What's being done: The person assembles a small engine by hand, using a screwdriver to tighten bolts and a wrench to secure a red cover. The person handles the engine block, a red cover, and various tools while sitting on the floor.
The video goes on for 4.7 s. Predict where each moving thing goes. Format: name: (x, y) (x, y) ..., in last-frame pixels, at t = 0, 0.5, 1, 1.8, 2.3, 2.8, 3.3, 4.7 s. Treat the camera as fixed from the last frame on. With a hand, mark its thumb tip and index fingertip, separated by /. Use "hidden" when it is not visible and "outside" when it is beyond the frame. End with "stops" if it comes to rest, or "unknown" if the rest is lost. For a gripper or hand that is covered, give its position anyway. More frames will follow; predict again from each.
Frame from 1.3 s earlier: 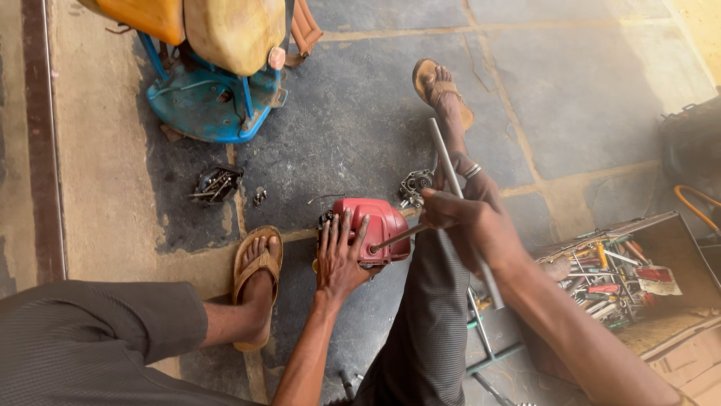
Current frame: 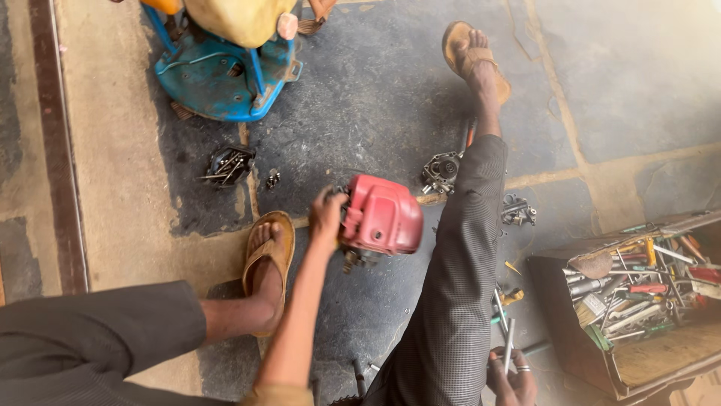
small engine with red cover: (377, 219) (358, 167) (338, 95) stops
T-handle socket wrench: (508, 347) (493, 378) (470, 375) hidden hidden hidden hidden hidden
metal gear case with side pipes: (442, 173) (442, 173) (442, 173) (442, 173) (442, 173) (442, 173) (442, 173) (403, 192)
left hand: (346, 196)/(333, 185) (370, 116)/(381, 103) (299, 76)/(308, 72) (276, 106)/(277, 81) (119, 183)/(116, 138) (92, 157)/(76, 101) (230, 158)/(235, 114) (231, 228)/(236, 191)
right hand: (494, 355)/(492, 350) (468, 378)/(469, 369) (458, 381)/(461, 363) (470, 314)/(483, 318) (483, 293)/(493, 289) (514, 92)/(528, 73) (404, 248)/(405, 230) (397, 212)/(389, 170)

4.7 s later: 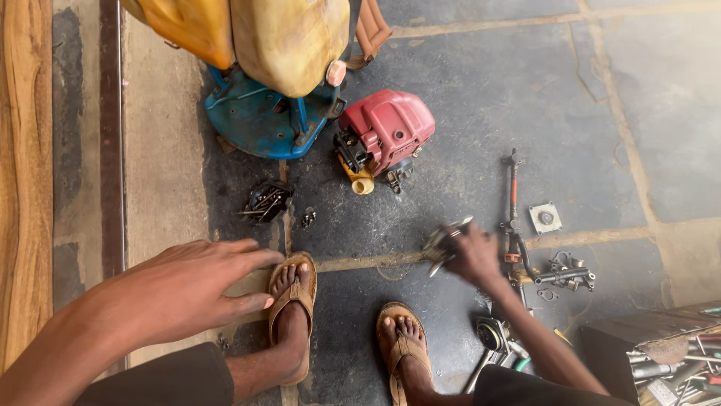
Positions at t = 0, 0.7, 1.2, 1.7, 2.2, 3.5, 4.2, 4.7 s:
metal gear case with side pipes: (447, 245) (383, 275) stops
cylindrical metal housing with flange: (491, 332) (491, 332) (500, 329) (493, 314) (548, 314) (431, 341) (430, 282) (395, 278)
left hand: (266, 305)/(274, 255) (257, 329)/(270, 276) (239, 312)/(242, 266) (275, 342)/(286, 286) (430, 326)/(461, 312) (416, 301)/(429, 319) (338, 278)/(355, 299) (328, 287)/(342, 292)
right hand: (439, 265)/(433, 219) (508, 306)/(533, 274) (504, 315)/(513, 289) (509, 296)/(504, 273) (577, 288)/(546, 257) (428, 296)/(420, 272) (431, 312)/(434, 264) (383, 287)/(408, 263)

